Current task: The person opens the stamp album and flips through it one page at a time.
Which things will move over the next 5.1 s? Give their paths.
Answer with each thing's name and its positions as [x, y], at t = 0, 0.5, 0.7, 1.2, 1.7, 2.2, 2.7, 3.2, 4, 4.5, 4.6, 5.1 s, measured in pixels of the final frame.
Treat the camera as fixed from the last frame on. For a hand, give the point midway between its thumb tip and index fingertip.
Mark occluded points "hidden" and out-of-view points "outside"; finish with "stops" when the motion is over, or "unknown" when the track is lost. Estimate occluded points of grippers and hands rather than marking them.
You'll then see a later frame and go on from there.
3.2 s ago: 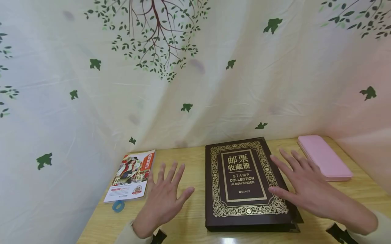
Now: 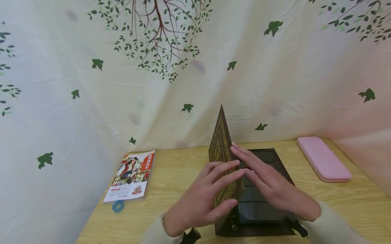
dark brown stamp album binder: [238, 183] [235, 184] [230, 185] [223, 186] [228, 188] stops
black album page with two blue stamps: [260, 188] [260, 188] [260, 188] [260, 188] [260, 188] [260, 188] [260, 188] [260, 188] [260, 188] [263, 173] stops
left hand: [241, 185] [226, 185] [208, 186] [169, 188] [155, 196] [172, 215] [176, 217] stops
right hand: [239, 161] [240, 166] [249, 175] [262, 208] [276, 204] [279, 204] [292, 195] [301, 196] [299, 195] [300, 187] [301, 186] [303, 184]

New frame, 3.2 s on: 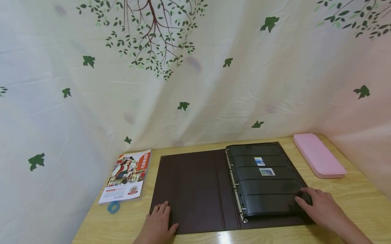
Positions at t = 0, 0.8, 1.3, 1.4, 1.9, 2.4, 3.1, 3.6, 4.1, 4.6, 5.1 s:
black album page with two blue stamps: [265, 177] [265, 177] [263, 175] [264, 175] [264, 174] [267, 172] [267, 171] [263, 168] [253, 165] [246, 164] [234, 165]
left hand: [175, 217] [175, 217] [175, 217] [176, 217] [175, 217] [176, 217] [176, 216] [176, 216] [176, 216] [179, 211] [202, 182]
right hand: [298, 193] [295, 192] [296, 183] [297, 182] [299, 181] [302, 179] [303, 168] [292, 162] [276, 159] [263, 159] [254, 162]

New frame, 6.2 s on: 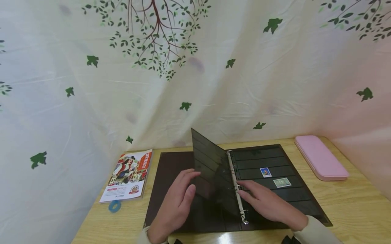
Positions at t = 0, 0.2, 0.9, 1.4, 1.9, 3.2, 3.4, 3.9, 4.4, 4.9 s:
black album page with two blue stamps: [214, 175] [207, 181] [206, 186] stops
black album page with blue and green stamps: [271, 182] [271, 182] [271, 182] [271, 182] [271, 182] [270, 181] [270, 180] [271, 180] [271, 177] [268, 171]
left hand: [199, 179] [186, 185] [186, 205] [194, 213] [194, 213] unknown
right hand: [237, 187] [240, 196] [235, 207] [258, 195] [293, 194] [299, 185] [301, 182] [303, 185] [298, 175] [292, 171]

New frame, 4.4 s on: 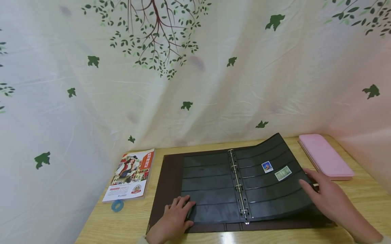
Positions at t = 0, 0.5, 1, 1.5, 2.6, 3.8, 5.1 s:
black album page with blue and green stamps: [273, 177] [270, 171] [261, 168] [252, 168] [238, 169] [215, 173] [216, 178]
right hand: [301, 175] [295, 171] [283, 167] [270, 166] [247, 170] [238, 195] [240, 190]

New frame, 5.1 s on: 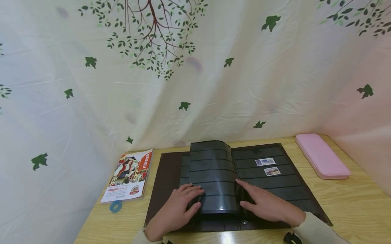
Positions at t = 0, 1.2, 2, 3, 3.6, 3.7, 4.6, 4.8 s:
black album page with blue and green stamps: [213, 178] [210, 180] [210, 180] [207, 188] stops
left hand: [203, 197] [203, 209] [202, 210] [198, 213] stops
right hand: [238, 190] [238, 172] [231, 168] [245, 168] [282, 185] [285, 186] [293, 184] [295, 182]

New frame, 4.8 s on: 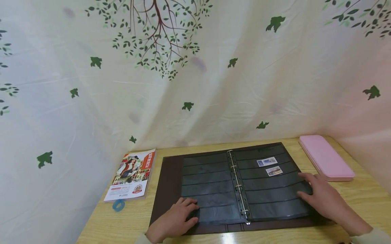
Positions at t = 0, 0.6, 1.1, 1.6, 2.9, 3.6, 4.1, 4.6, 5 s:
black album page with two white-bordered stamps: [272, 181] [272, 177] [272, 173] [269, 172] [249, 170] [238, 170] [228, 166] [215, 174] [215, 178]
right hand: [299, 184] [299, 177] [295, 169] [285, 161] [261, 163] [247, 168] [240, 176] [233, 192] [231, 198]

